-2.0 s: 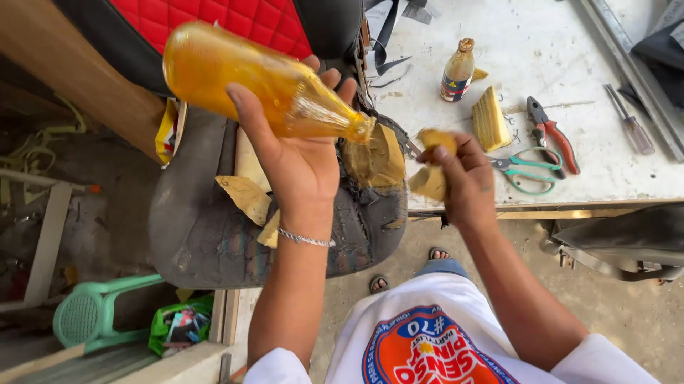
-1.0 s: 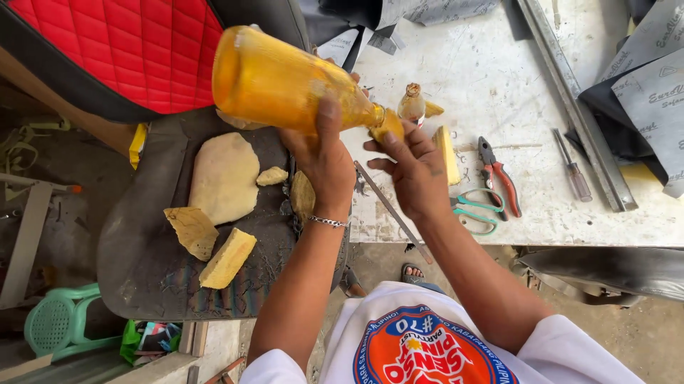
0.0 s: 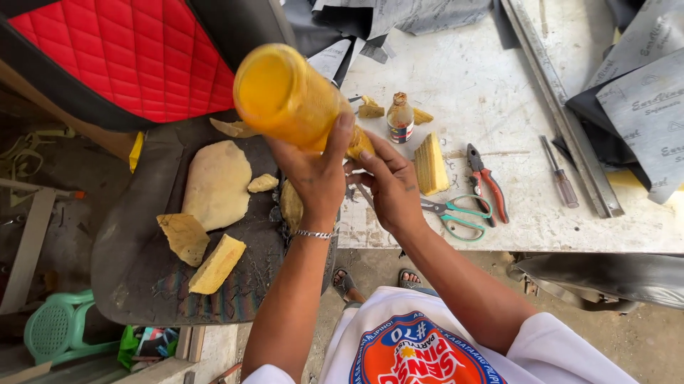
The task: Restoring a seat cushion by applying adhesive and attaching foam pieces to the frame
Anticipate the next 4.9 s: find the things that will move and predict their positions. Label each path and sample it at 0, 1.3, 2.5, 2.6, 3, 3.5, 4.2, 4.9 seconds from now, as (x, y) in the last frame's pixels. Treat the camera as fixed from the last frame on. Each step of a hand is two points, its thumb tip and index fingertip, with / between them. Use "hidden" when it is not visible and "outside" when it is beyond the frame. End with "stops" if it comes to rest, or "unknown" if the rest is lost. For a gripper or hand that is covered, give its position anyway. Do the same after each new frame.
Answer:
large glass bottle of amber glue: (291, 101) (214, 247) outside outside outside outside (7, 331) outside
small glue-soaked foam applicator: (361, 145) (294, 228) (130, 302) (125, 303) (114, 298) (107, 316) (112, 313) (100, 317)
left hand: (354, 118)/(279, 93) (253, 228)/(208, 218) (6, 327)/outside outside outside (44, 310)/outside (47, 312)/(22, 309) outside
right hand: (361, 153)/(358, 131) (287, 239)/(280, 221) (127, 310)/(127, 289) (124, 311)/(125, 288) (115, 307)/(116, 283) (102, 326)/(105, 300) (107, 326)/(111, 306) (95, 326)/(103, 303)

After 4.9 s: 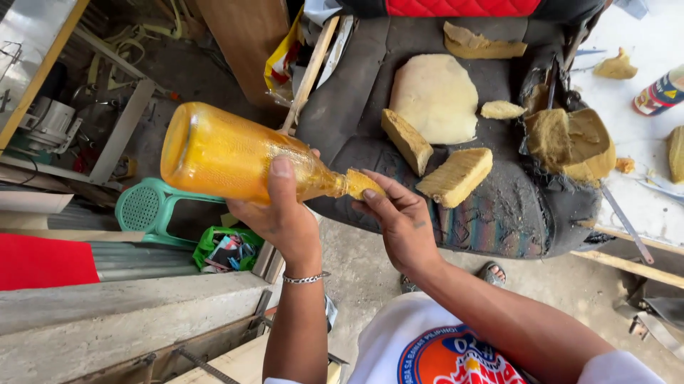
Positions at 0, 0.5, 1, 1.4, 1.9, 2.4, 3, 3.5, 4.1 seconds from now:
large glass bottle of amber glue: (246, 158) (268, 148) (251, 136) (258, 131) (255, 131) (216, 130) (309, 111) (627, 33) (647, 106)
small glue-soaked foam applicator: (363, 185) (355, 177) (362, 173) (354, 172) (352, 175) (367, 162) (411, 152) outside outside
left hand: (289, 163)/(236, 151) (319, 137)/(260, 135) (295, 134)/(245, 124) (318, 129)/(250, 118) (287, 131)/(238, 124) (255, 133)/(201, 137) (339, 102)/(291, 99) (668, 8)/(600, 27) (665, 126)/(612, 118)
right hand: (364, 192)/(362, 171) (354, 187)/(348, 165) (366, 179)/(362, 162) (352, 180)/(348, 159) (353, 181)/(343, 164) (374, 171)/(368, 150) (412, 159)/(402, 136) outside outside

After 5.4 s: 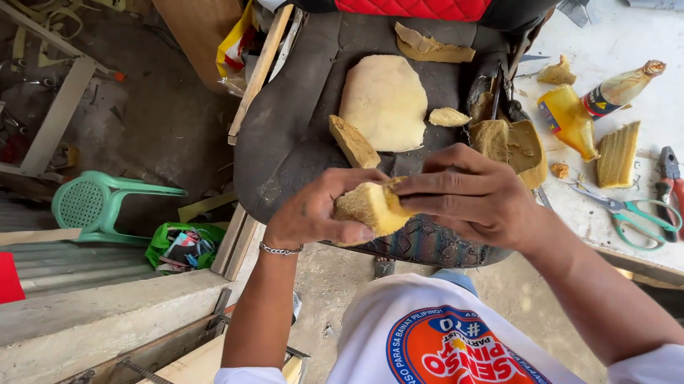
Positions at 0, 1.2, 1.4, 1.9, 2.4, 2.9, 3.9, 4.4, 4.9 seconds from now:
small glue-soaked foam applicator: (400, 196) (414, 175) (411, 175) (410, 151) (421, 138) (445, 147) (468, 128) (655, 135) (593, 164)
thick ridged yellow foam block: (370, 210) (382, 181) (383, 172) (387, 160) (399, 169) (362, 168) (397, 185) (389, 161) (420, 159)
left hand: (368, 234)/(394, 196) (395, 195)/(389, 162) (392, 182)/(390, 156) (403, 163)/(401, 136) (406, 177)/(412, 138) (358, 188)/(364, 147) (390, 214)/(393, 167) (407, 173)/(384, 142) (437, 173)/(416, 142)
right hand: (430, 219)/(401, 201) (410, 174)/(399, 164) (407, 178)/(396, 169) (421, 160)/(402, 148) (436, 152)/(410, 142) (457, 166)/(433, 158) (490, 149)/(456, 139) (636, 142)/(644, 133) (586, 180)/(585, 161)

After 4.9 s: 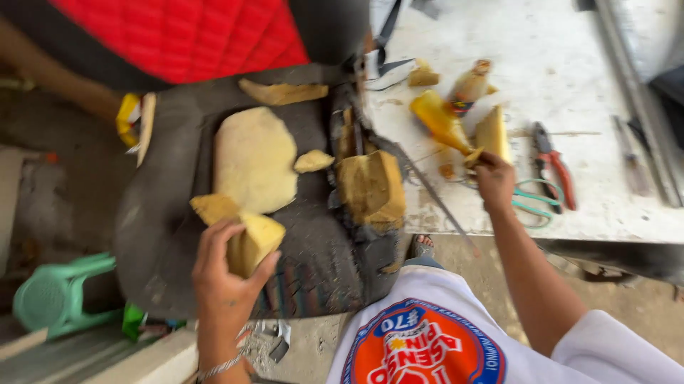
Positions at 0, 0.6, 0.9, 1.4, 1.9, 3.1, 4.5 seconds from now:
small glue-soaked foam applicator: (473, 159) (482, 151) stops
thick ridged yellow foam block: (254, 243) (245, 264) (235, 282) (235, 271) (296, 243) (344, 221) (383, 123)
small oval foam scrap: (313, 161) (313, 161) (313, 161) (313, 161) (313, 161) (313, 161) (278, 135)
left hand: (274, 252)/(244, 230) (269, 282)/(230, 238) (252, 302)/(223, 254) (256, 292)/(227, 242) (271, 260)/(256, 210) (155, 256)/(159, 250) (295, 150)/(280, 129)
right hand: (478, 170)/(474, 151) (483, 147)/(484, 141) (504, 147)/(501, 137) (519, 144)/(529, 127) (316, 261)/(319, 225) (366, 234)/(352, 201) (396, 103)/(395, 103)

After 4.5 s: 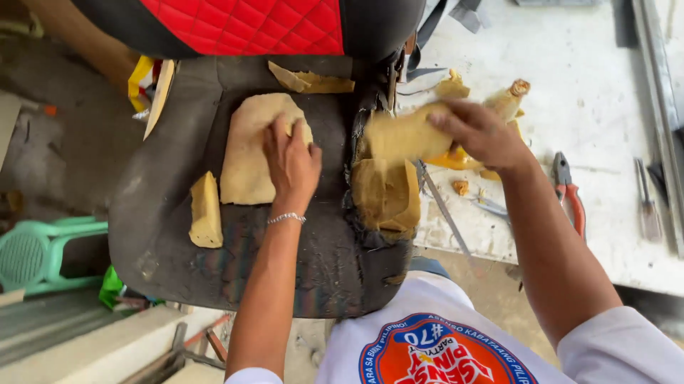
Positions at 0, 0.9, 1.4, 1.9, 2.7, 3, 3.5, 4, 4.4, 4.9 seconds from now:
thick ridged yellow foam block: (408, 134) (451, 102) (418, 117) (400, 101) (382, 127) (379, 129) (377, 126) (375, 124) (383, 126) (384, 124)
left hand: (311, 147)/(300, 124) (354, 106)/(351, 105) (412, 100)/(400, 103) (399, 123)/(374, 83) (384, 130)/(356, 113) (377, 128)/(356, 111) (393, 126)/(357, 108) (377, 124)/(352, 117) (394, 131)/(363, 119) (398, 119)/(366, 114)
right hand: (426, 117)/(423, 117) (474, 131)/(457, 95) (441, 120)/(426, 90) (421, 114)/(415, 74) (387, 132)/(401, 106) (385, 133)/(396, 102) (388, 128)/(389, 105) (407, 137)/(417, 139) (407, 136)/(415, 138) (387, 120)/(405, 94)

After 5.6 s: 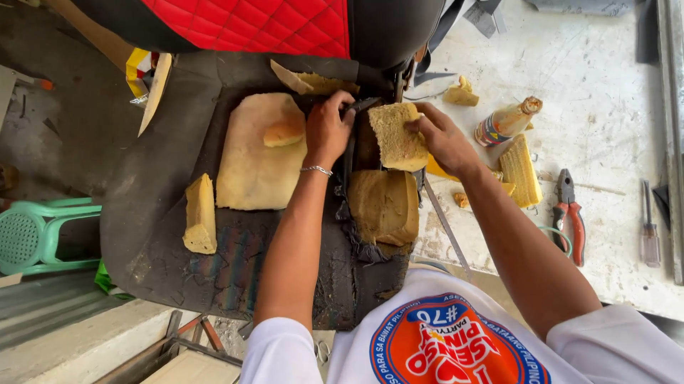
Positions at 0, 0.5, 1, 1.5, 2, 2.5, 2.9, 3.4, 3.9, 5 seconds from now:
thick ridged yellow foam block: (398, 135) (388, 131) (385, 134) (383, 139) (381, 144) (382, 143) stops
left hand: (352, 112)/(353, 103) (356, 112)/(363, 110) (370, 118)/(364, 107) (373, 117)/(370, 109) (367, 122)/(365, 120) (370, 121)/(361, 122) (381, 126)/(362, 129) (377, 125)/(374, 108) (396, 131)/(368, 126) (376, 146)/(369, 115)
right hand: (413, 125)/(402, 107) (393, 121)/(407, 107) (385, 130)/(403, 109) (383, 135)/(400, 119) (377, 152)/(395, 123) (377, 149)/(398, 124) (380, 143)/(396, 124) (384, 133)/(394, 120) (395, 133)/(393, 116) (381, 164)/(401, 145)

